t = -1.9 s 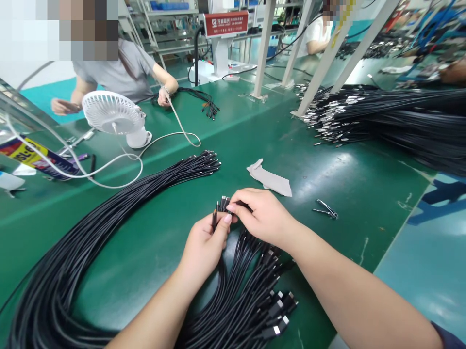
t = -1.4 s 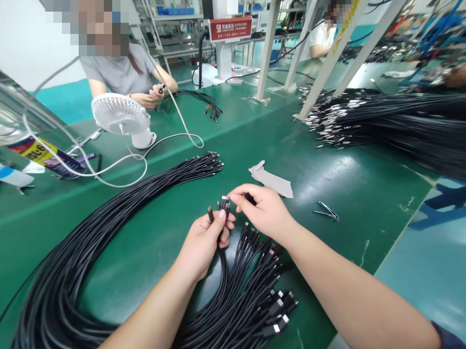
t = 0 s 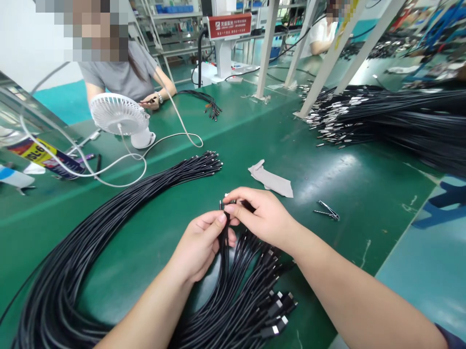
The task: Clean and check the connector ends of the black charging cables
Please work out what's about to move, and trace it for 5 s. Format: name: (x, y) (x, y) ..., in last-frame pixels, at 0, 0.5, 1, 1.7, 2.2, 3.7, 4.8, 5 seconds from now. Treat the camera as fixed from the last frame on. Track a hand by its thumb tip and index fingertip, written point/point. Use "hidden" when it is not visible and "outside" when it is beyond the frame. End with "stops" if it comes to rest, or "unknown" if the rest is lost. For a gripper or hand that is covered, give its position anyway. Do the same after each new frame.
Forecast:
thin black pen-like tool: (248, 206) (262, 204) (263, 203) (266, 203) (270, 203) (260, 211) (265, 207) (265, 207)
left hand: (232, 215)/(236, 222) (227, 211)/(232, 217) (230, 212)/(233, 223) (229, 213)/(230, 221) (230, 213)/(231, 220) (231, 215)/(225, 221) stops
right hand: (228, 207)/(228, 212) (236, 207)/(227, 212) (234, 207)/(227, 208) (239, 207)/(229, 208) (239, 208)/(228, 206) (234, 209)/(229, 215) stops

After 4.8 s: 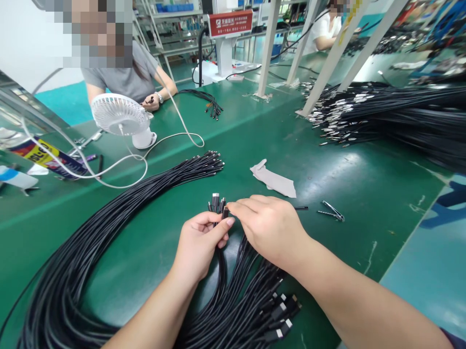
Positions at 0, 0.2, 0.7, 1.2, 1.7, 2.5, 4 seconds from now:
thin black pen-like tool: (268, 207) (269, 208) (272, 208) (271, 209) (270, 210) (272, 210) (254, 210)

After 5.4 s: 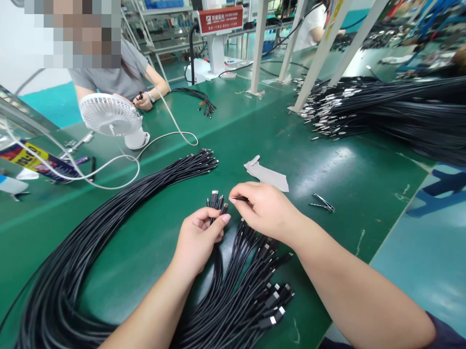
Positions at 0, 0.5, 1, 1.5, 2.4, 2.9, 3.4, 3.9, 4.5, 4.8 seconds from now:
small bunch of black charging cables: (218, 259) (218, 259) (218, 259) (218, 254) (217, 259) (216, 256) (214, 254) (217, 255) (222, 235) (224, 246)
thin black pen-like tool: (242, 199) (241, 201) (247, 198) (244, 197) (259, 213) hidden hidden hidden hidden hidden
light gray cleaning cloth: (267, 174) (267, 174) (267, 174) (267, 174) (255, 169) (230, 198) (229, 212) (228, 217) (229, 220) (229, 222)
left hand: (232, 215)/(223, 219) (232, 215)/(224, 218) (234, 216)/(225, 216) (230, 214)/(224, 217) (220, 210)/(228, 215) (222, 209)/(229, 214) (223, 209)/(224, 224) (232, 216)/(228, 230) (235, 226)/(233, 229) (234, 222)/(230, 230)
right hand: (236, 201)/(231, 204) (229, 203)/(229, 207) (236, 201)/(233, 206) (243, 201)/(240, 196) (252, 164)/(248, 166) (230, 191)/(229, 196) (227, 193)/(225, 194) (218, 199)/(225, 208) (211, 213)/(218, 213) (215, 213)/(217, 214)

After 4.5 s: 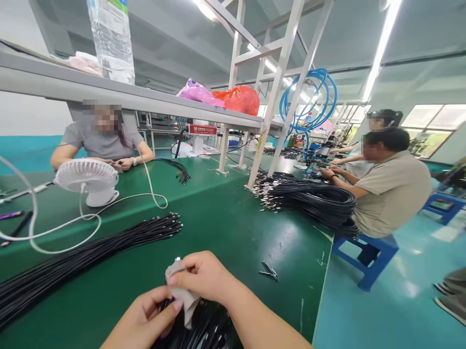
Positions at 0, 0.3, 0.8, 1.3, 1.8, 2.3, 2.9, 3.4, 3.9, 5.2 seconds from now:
small bunch of black charging cables: (171, 315) (171, 330) (172, 330) (169, 337) (162, 344) (159, 345) (158, 348) (160, 346) (160, 347) outside
light gray cleaning cloth: (183, 291) (182, 289) (183, 292) (185, 292) (181, 299) (184, 292) (178, 279) (192, 269) (176, 267) (191, 284)
left hand: (187, 299)/(186, 309) (187, 291)/(182, 309) (187, 299)/(187, 306) (187, 297)/(189, 302) (187, 292)/(180, 308) (185, 283)/(176, 314) (185, 281)/(177, 312) (183, 282)/(183, 302) (185, 284)/(182, 306) (186, 280)/(179, 302)
right hand: (165, 284)/(173, 285) (171, 280)/(171, 286) (165, 282)/(172, 292) (162, 290)/(171, 291) (166, 286)/(175, 286) (178, 269)/(187, 279) (183, 279)/(182, 276) (190, 247)/(190, 263) (186, 265)/(187, 278) (182, 287)/(184, 274)

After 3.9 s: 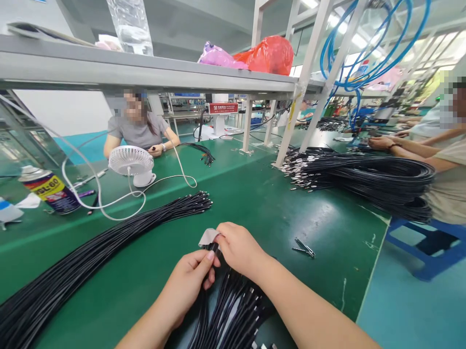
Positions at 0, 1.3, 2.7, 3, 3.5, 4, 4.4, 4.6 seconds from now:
light gray cleaning cloth: (210, 238) (226, 252) (222, 252) (221, 253) (221, 249) (217, 240) (233, 225) hidden
left hand: (220, 252)/(219, 269) (220, 249)/(215, 265) (216, 246)/(216, 257) (216, 247)/(214, 263) (215, 247)/(213, 266) (216, 249)/(220, 266) (216, 248)/(217, 267) (213, 247)/(214, 266)
right hand: (218, 236)/(220, 247) (218, 254)/(218, 244) (208, 249)/(217, 246) (212, 243)/(218, 248) (207, 239)/(216, 241) (219, 236)/(221, 243) (232, 213)/(234, 226) unknown

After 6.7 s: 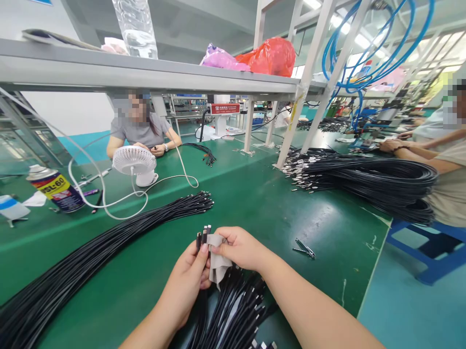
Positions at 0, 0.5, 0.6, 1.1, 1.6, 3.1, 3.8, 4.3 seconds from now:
light gray cleaning cloth: (218, 258) (219, 255) (221, 253) (221, 241) (223, 228) (226, 252) (228, 246) (224, 249)
left hand: (213, 243)/(213, 250) (213, 241)/(212, 248) (214, 242)/(212, 252) (224, 250)/(219, 259) (222, 249)/(224, 259) (220, 248)/(218, 260) (218, 245)/(215, 258) (219, 247)/(214, 263)
right hand: (207, 251)/(211, 250) (212, 243)/(218, 243) (212, 245)/(221, 242) (223, 234)/(225, 242) (231, 224)/(227, 235) (213, 246)/(218, 244) (213, 235)/(218, 237) (212, 238)/(219, 243)

